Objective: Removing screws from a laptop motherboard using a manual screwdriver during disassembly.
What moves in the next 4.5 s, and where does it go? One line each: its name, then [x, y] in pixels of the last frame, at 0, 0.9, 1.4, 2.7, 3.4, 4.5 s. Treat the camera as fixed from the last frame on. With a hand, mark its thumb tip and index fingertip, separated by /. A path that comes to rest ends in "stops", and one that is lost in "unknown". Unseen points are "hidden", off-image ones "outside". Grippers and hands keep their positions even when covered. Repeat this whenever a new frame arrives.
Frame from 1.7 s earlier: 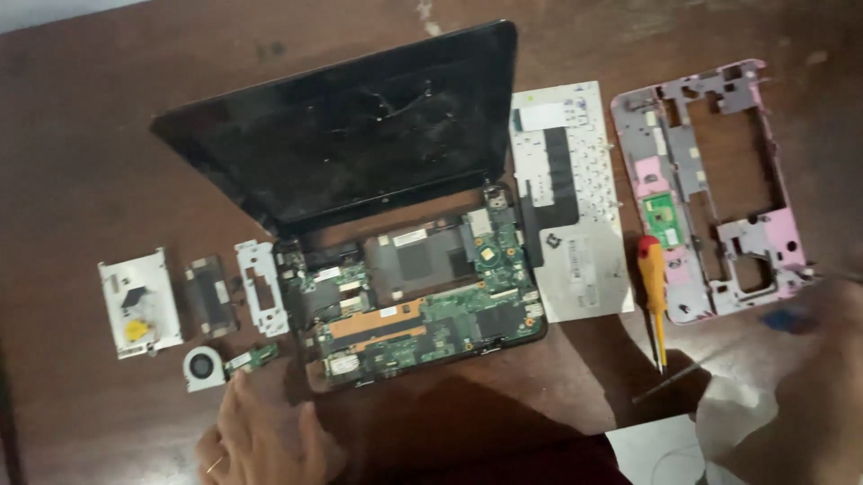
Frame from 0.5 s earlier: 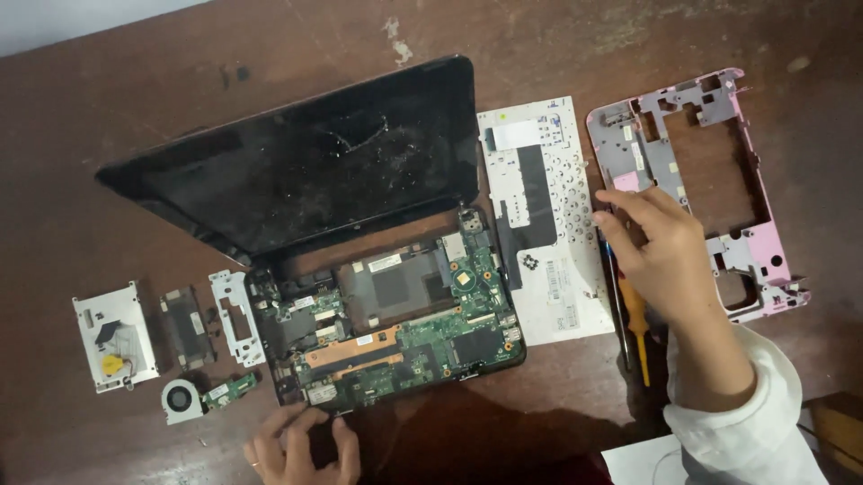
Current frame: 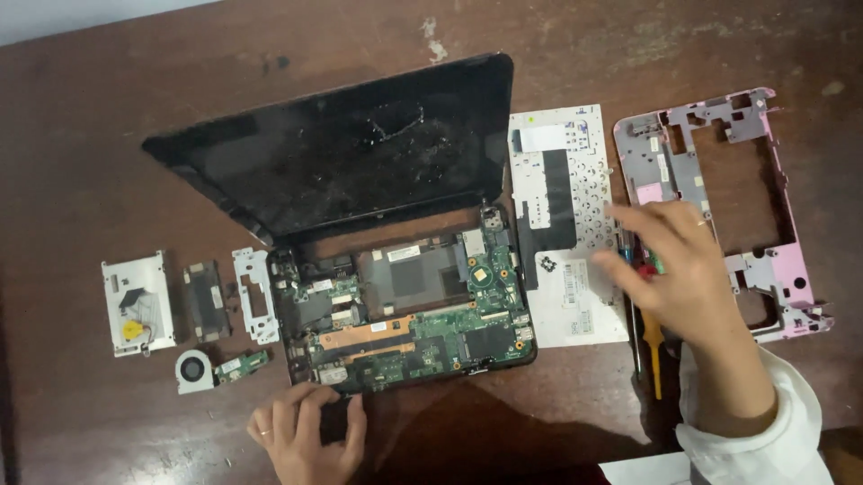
yellow screwdriver with red cap: [651, 323] [651, 323] [545, 324] [724, 247] [830, 335] [603, 252]
left hand: [354, 395]/[336, 399] [351, 389]/[336, 396] [339, 387]/[333, 398] stops
right hand: [595, 258]/[607, 211] [565, 322]/[570, 215] [575, 327]/[573, 219] [679, 286]/[677, 240] [693, 248]/[695, 215] [748, 320]/[756, 305]

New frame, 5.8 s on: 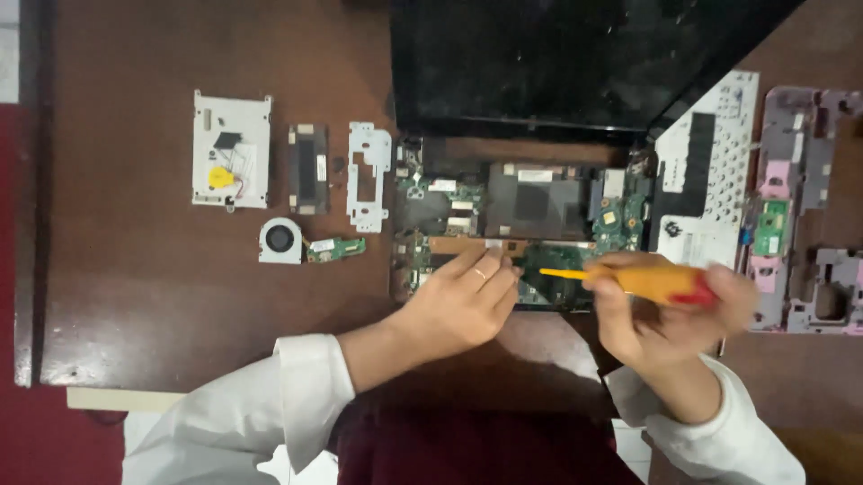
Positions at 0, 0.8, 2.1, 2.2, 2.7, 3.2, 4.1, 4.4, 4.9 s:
yellow screwdriver with red cap: [645, 294] [579, 301] [575, 308] [563, 296] [536, 271] [553, 279] [595, 297] [591, 291] [585, 314]
left hand: [515, 276]/[512, 274] [511, 279]/[511, 276] [504, 285]/[513, 275] [506, 284]/[513, 276] [512, 285]/[512, 274] [498, 291]/[512, 281] [566, 298]/[590, 304] [580, 306]/[571, 278] [598, 328]/[572, 289]
right hand: [606, 283]/[708, 278] [657, 302]/[578, 276] [535, 338]/[607, 327] [541, 341]/[600, 320] [549, 315]/[572, 330] [562, 343]/[554, 319] [608, 339]/[561, 316] [596, 310]/[583, 272] [604, 337]/[580, 301]

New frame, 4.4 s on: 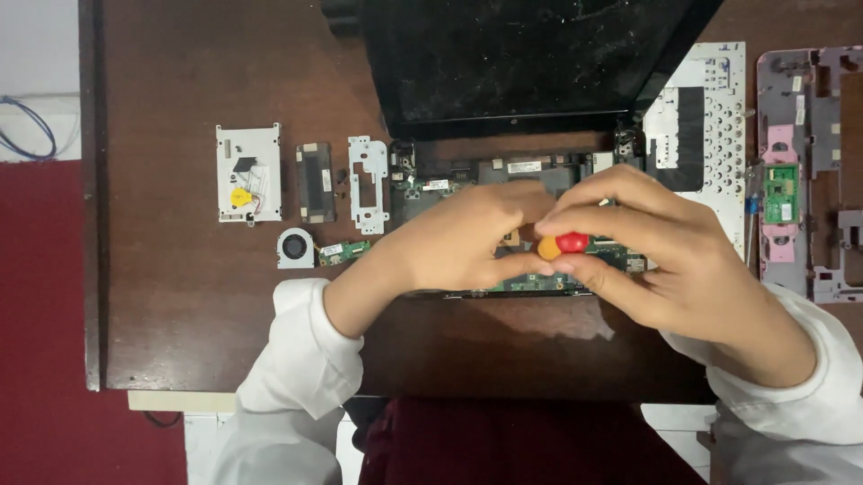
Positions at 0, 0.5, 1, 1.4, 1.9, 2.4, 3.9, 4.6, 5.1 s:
yellow screwdriver with red cap: [553, 247] [546, 266] [554, 265] [555, 259] [554, 256] [551, 260] [559, 244] [567, 242] [585, 236]
left hand: [557, 269]/[549, 245] [577, 289]/[552, 256] [553, 285]/[551, 255] [566, 294]/[551, 253] [556, 285]/[555, 261] [569, 292]/[557, 256] [541, 291]/[537, 240] [514, 257]/[517, 250] [520, 258]/[520, 251]
right hand: [560, 264]/[542, 229] [567, 286]/[539, 254] [552, 294]/[544, 244] [565, 277]/[550, 241] [555, 299]/[542, 236] [572, 271]/[539, 244] [581, 265]/[560, 211] [570, 257]/[559, 207] [592, 246]/[581, 201]

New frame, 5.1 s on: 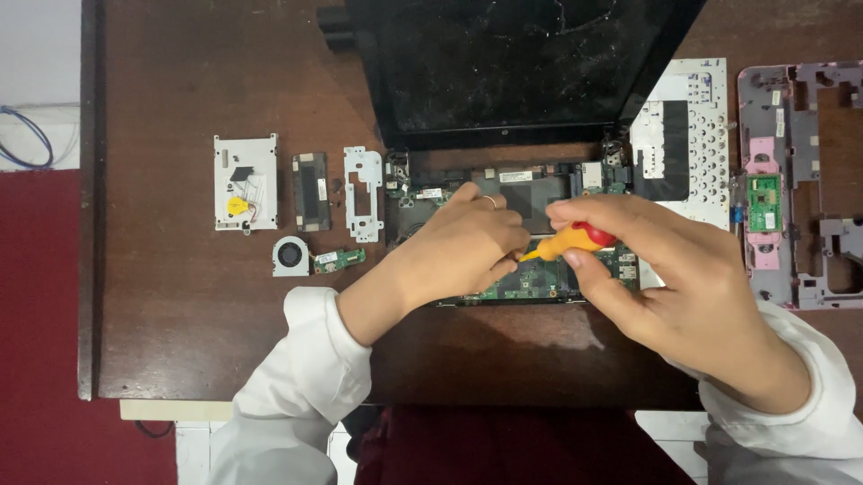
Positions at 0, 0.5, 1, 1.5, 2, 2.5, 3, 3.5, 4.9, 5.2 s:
yellow screwdriver with red cap: [566, 242] [549, 269] [580, 268] [591, 259] [569, 268] [562, 259] [534, 263] [497, 264] [454, 244] [453, 258]
left hand: [510, 266]/[510, 258] [364, 289]/[351, 300] [265, 302]/[256, 307] [275, 291]/[265, 295] [361, 314]/[337, 314] [510, 363]/[488, 297] [475, 315]/[473, 300] [480, 313]/[472, 298] [457, 275]/[447, 280] [455, 272]/[476, 257]
right hand: [573, 252]/[562, 209] [561, 285]/[549, 229] [594, 269]/[594, 244] [611, 257]/[612, 228] [582, 286]/[598, 250] [551, 270]/[568, 242] [516, 270]/[556, 254] [488, 278]/[504, 251] [501, 265]/[460, 261] [478, 298]/[446, 295]

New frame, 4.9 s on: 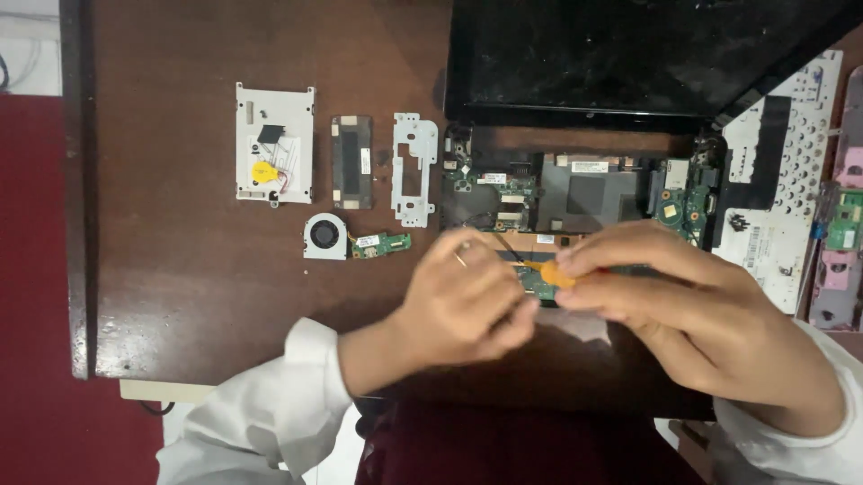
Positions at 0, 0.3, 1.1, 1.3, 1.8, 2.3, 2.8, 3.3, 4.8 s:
yellow screwdriver with red cap: [556, 273] [556, 293] [599, 303] [577, 312] [562, 292] [576, 298] [580, 320] [574, 322] [577, 309]
left hand: [535, 298]/[516, 299] [529, 291]/[553, 275] [556, 285]/[535, 271] [550, 284]/[540, 268] [539, 282]/[544, 273] [552, 298]/[544, 266] [554, 303]/[556, 276] [556, 311]/[551, 284] [508, 286]/[501, 260]
right hand: [618, 308]/[565, 297] [590, 348]/[546, 338] [580, 323]/[573, 275] [552, 343]/[566, 280] [604, 323]/[567, 299] [607, 321]/[586, 280] [579, 332]/[567, 305] [564, 347]/[562, 303] [569, 318]/[560, 289]

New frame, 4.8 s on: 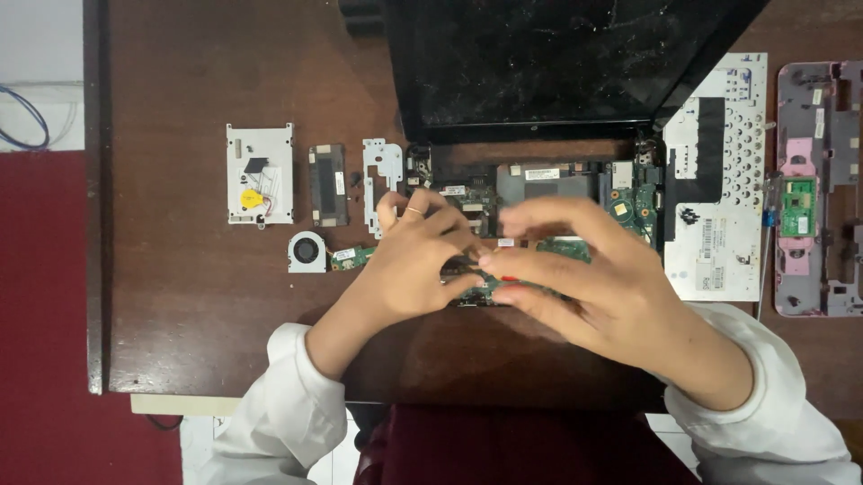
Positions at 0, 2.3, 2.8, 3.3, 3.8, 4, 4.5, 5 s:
yellow screwdriver with red cap: [507, 279] [674, 259] [634, 266] [632, 268] [559, 260] [566, 258] [547, 300] [522, 307]
left hand: [479, 281]/[472, 258] [283, 293]/[281, 295] [326, 285]/[291, 302] [301, 280]/[270, 294] [385, 304]/[363, 310] [459, 336]/[469, 322] [469, 314]/[464, 307] [465, 312]/[466, 303]
right hand: [504, 288]/[489, 261] [622, 250]/[708, 246] [669, 286]/[662, 239] [663, 275]/[649, 243] [557, 279]/[580, 238] [557, 274]/[585, 234] [561, 309]/[547, 287] [557, 305]/[506, 295]

